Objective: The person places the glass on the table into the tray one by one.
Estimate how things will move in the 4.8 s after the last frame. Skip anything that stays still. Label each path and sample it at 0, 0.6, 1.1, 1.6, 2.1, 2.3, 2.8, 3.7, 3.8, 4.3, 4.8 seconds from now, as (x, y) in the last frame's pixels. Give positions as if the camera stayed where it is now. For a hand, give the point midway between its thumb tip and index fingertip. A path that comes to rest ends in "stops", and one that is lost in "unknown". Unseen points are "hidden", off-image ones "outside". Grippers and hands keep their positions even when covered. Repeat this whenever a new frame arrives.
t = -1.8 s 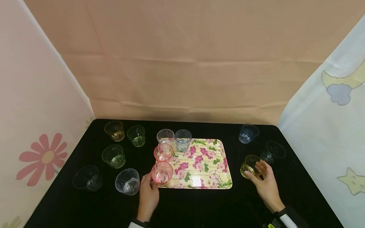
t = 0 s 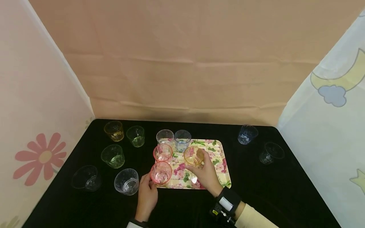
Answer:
yellow glass: (193, 157) (186, 157) (183, 155) stops
right hand: (195, 158) (189, 158) (185, 156) (185, 156) (184, 156) (184, 156) (194, 152) (271, 133) (279, 134) (287, 148) (281, 154)

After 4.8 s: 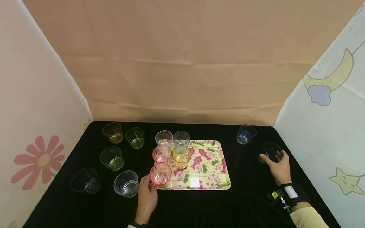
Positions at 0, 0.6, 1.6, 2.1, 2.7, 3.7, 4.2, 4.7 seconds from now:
smoky gray glass: (270, 153) (269, 153) (254, 149) (227, 158) (200, 172) (188, 174) (184, 174) (182, 174)
right hand: (279, 153) (277, 154) (261, 149) (231, 159) (202, 174) (190, 178) (186, 178) (184, 178)

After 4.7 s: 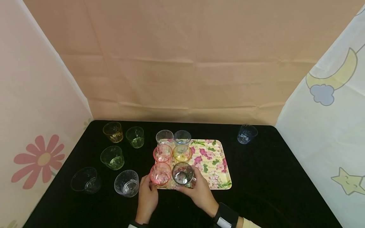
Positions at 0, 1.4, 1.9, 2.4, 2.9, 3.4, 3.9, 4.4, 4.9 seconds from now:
left hand: (155, 181) (155, 181) (155, 181) (155, 181) (152, 177) (153, 191) (137, 194) (119, 183) (124, 183)
right hand: (185, 178) (233, 177) (232, 187) stops

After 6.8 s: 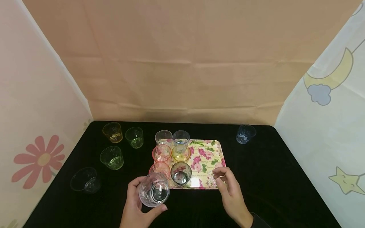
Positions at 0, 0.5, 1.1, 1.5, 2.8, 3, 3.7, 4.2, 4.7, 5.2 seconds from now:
clear glass: (154, 191) (180, 197) (186, 199) (186, 200) (210, 179) (214, 172) (207, 148) (200, 145) (199, 142) (198, 141)
left hand: (157, 193) (182, 200) (188, 203) (186, 202) (152, 184) stops
right hand: (219, 175) (197, 188) (196, 197) (195, 200) (216, 180) (219, 173) (211, 150) (205, 148) (203, 144) (202, 142)

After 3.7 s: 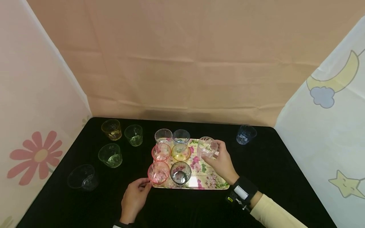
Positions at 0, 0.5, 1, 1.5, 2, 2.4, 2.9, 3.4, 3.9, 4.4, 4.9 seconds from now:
clear glass: (207, 148) (201, 145) (199, 141) stops
left hand: (152, 184) (153, 184) (152, 184) (152, 184) (152, 184) (152, 184) (153, 184) (152, 184) (152, 184) (151, 182) (136, 171)
right hand: (211, 150) (205, 148) (203, 144) (202, 142) (202, 141) (210, 140) (222, 157) (230, 186) (230, 191) stops

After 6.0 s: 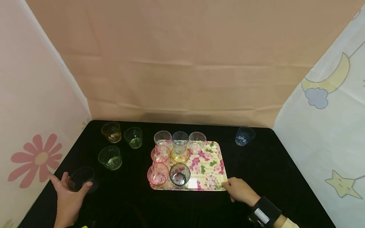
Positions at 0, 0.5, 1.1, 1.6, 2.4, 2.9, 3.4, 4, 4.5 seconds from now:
smoky gray glass: (83, 180) (82, 181) (83, 182) (92, 184) (150, 189) (180, 199) (185, 199) (191, 195) (202, 192)
left hand: (67, 178) (85, 177) (86, 180) (96, 182) (152, 190) (177, 198) (181, 204) (145, 183) (145, 181)
right hand: (229, 191) (229, 192) (228, 191) (231, 175) (205, 182) (195, 191) (192, 198) (197, 196) (206, 192)

